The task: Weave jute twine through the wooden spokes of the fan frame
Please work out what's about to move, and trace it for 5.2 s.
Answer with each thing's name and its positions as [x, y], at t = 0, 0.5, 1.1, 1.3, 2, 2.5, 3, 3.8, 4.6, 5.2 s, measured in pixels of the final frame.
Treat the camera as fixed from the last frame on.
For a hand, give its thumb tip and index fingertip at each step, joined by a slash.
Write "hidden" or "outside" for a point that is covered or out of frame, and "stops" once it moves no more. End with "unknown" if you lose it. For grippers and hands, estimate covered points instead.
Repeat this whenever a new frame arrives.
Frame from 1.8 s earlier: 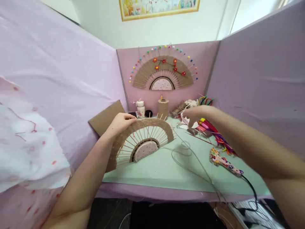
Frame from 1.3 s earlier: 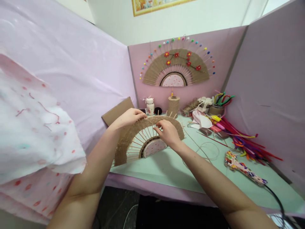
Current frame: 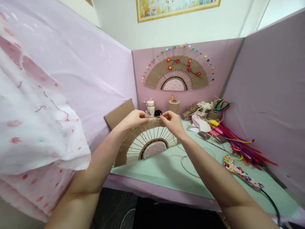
fan frame with wooden spokes and woven jute band: [151, 136] [151, 135] [151, 135] [151, 135] [151, 136] [151, 135] [151, 136] [151, 135] [152, 133] [154, 146]
left hand: [150, 120]/[149, 122] [150, 119]/[153, 118] [152, 117]/[152, 120] [152, 118]/[152, 120] [151, 119]/[152, 119] [152, 117]/[153, 119] [151, 119]/[153, 120] [151, 117]/[151, 120] [150, 120]/[153, 118] [172, 155]/[175, 149]
right hand: [161, 117]/[162, 118] [161, 116]/[160, 115] [161, 116]/[160, 116] [161, 116]/[160, 116] [160, 110]/[159, 112] [162, 117]/[162, 118] [162, 117]/[162, 119] [162, 116]/[162, 117] [169, 119]/[169, 121] [194, 150]/[194, 152]

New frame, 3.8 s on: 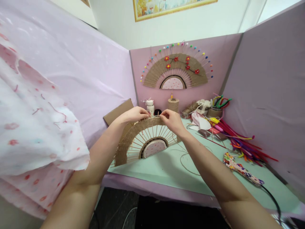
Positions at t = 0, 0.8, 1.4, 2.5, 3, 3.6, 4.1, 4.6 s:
fan frame with wooden spokes and woven jute band: [151, 134] [152, 133] [154, 145] [156, 152] stops
loose strand of jute twine: [184, 154] [185, 154] [190, 156] [201, 155] stops
floral patterned hot glue gun: [238, 167] [238, 167] [238, 167] [239, 164] [212, 163] [193, 167] [190, 167] [189, 167]
left hand: [150, 117]/[150, 119] [149, 120]/[152, 118] [171, 154]/[175, 148] [179, 173]/[179, 167] [178, 175]/[179, 168] stops
right hand: [161, 115]/[160, 116] [168, 118]/[168, 120] [193, 148]/[193, 150] [240, 171]/[239, 161] [212, 170]/[216, 181] [193, 174]/[194, 179] [191, 173]/[200, 188] [190, 173]/[200, 188]

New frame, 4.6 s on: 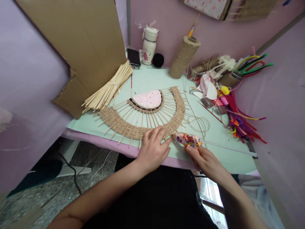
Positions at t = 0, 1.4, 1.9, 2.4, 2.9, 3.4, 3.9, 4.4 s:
fan frame with wooden spokes and woven jute band: [146, 114] [146, 114] [146, 114] [146, 114] [146, 114] [146, 113] [163, 86] [150, 92]
loose strand of jute twine: [197, 125] [197, 125] [197, 125] [197, 125] [196, 126] [196, 125] [188, 127] [186, 124]
floral patterned hot glue gun: [189, 141] [189, 141] [199, 139] [219, 145] [234, 149] stops
left hand: [169, 147]/[171, 139] [169, 147]/[171, 139] [169, 147]/[171, 139] [169, 147]/[171, 136] [164, 142]/[168, 136] [169, 144]/[169, 142] [189, 74]/[183, 80] [176, 38]/[171, 48]
right hand: [186, 146]/[191, 160] [185, 147]/[195, 161] [195, 148]/[201, 160] unknown

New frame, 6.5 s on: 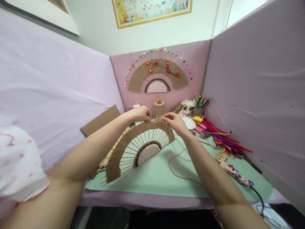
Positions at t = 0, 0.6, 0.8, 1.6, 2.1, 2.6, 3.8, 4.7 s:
left hand: [150, 121]/[149, 121] [149, 122]/[151, 119] [149, 121]/[150, 119] [156, 120]/[158, 120] [157, 120]/[158, 120] [156, 119]/[158, 119] [165, 120]/[164, 121] [164, 120]/[162, 121]
right hand: [162, 119]/[162, 119] [161, 113]/[161, 113] [163, 116]/[162, 117] [165, 121]/[165, 122] [167, 115]/[166, 115] [171, 121]/[170, 122] [175, 128]/[175, 128] [181, 123]/[181, 124]

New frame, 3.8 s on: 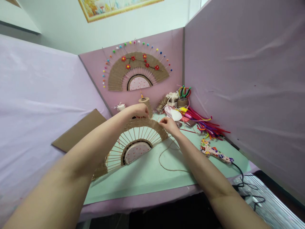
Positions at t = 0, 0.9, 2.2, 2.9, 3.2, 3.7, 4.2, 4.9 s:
fan frame with wooden spokes and woven jute band: [132, 138] [133, 139] [133, 141] [130, 145] [132, 146] [136, 140] [139, 136] [139, 138]
left hand: [148, 118]/[147, 118] [146, 118]/[146, 119] [142, 118]/[144, 119] [137, 121]/[141, 122] [141, 122]/[145, 123] [143, 115]/[147, 116] [146, 112]/[149, 112] [143, 114]/[145, 114]
right hand: [160, 123]/[160, 124] [165, 118]/[166, 119] [169, 127]/[171, 129] [174, 121]/[175, 122] [173, 124]/[175, 125] [177, 127]/[175, 128] [179, 131]/[176, 132] [185, 126]/[185, 128]

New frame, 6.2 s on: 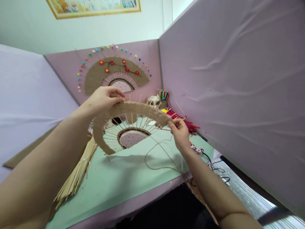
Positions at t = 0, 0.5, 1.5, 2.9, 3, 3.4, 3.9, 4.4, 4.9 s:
fan frame with wooden spokes and woven jute band: [131, 125] [124, 129] [116, 118] [118, 122] [119, 122] [120, 121] [124, 121] [132, 125] [131, 134]
loose strand of jute twine: [152, 149] [151, 149] [150, 149] [147, 151] [147, 152] [150, 150] [148, 150] [146, 153] [140, 166]
left hand: [124, 100]/[126, 99] [121, 101]/[122, 100] [129, 133]/[128, 130] [129, 136]/[128, 134] [129, 136]/[128, 134] [129, 136]/[129, 131] [128, 136]/[129, 131] [130, 138]/[130, 134] [127, 146]/[128, 143]
right hand: [169, 122]/[172, 123] [155, 126]/[155, 127] [168, 129]/[169, 127] [161, 133]/[160, 123] [166, 132]/[167, 125] [163, 134]/[165, 133] [163, 136]/[163, 136] [160, 144]/[158, 143] [156, 158]/[154, 162]

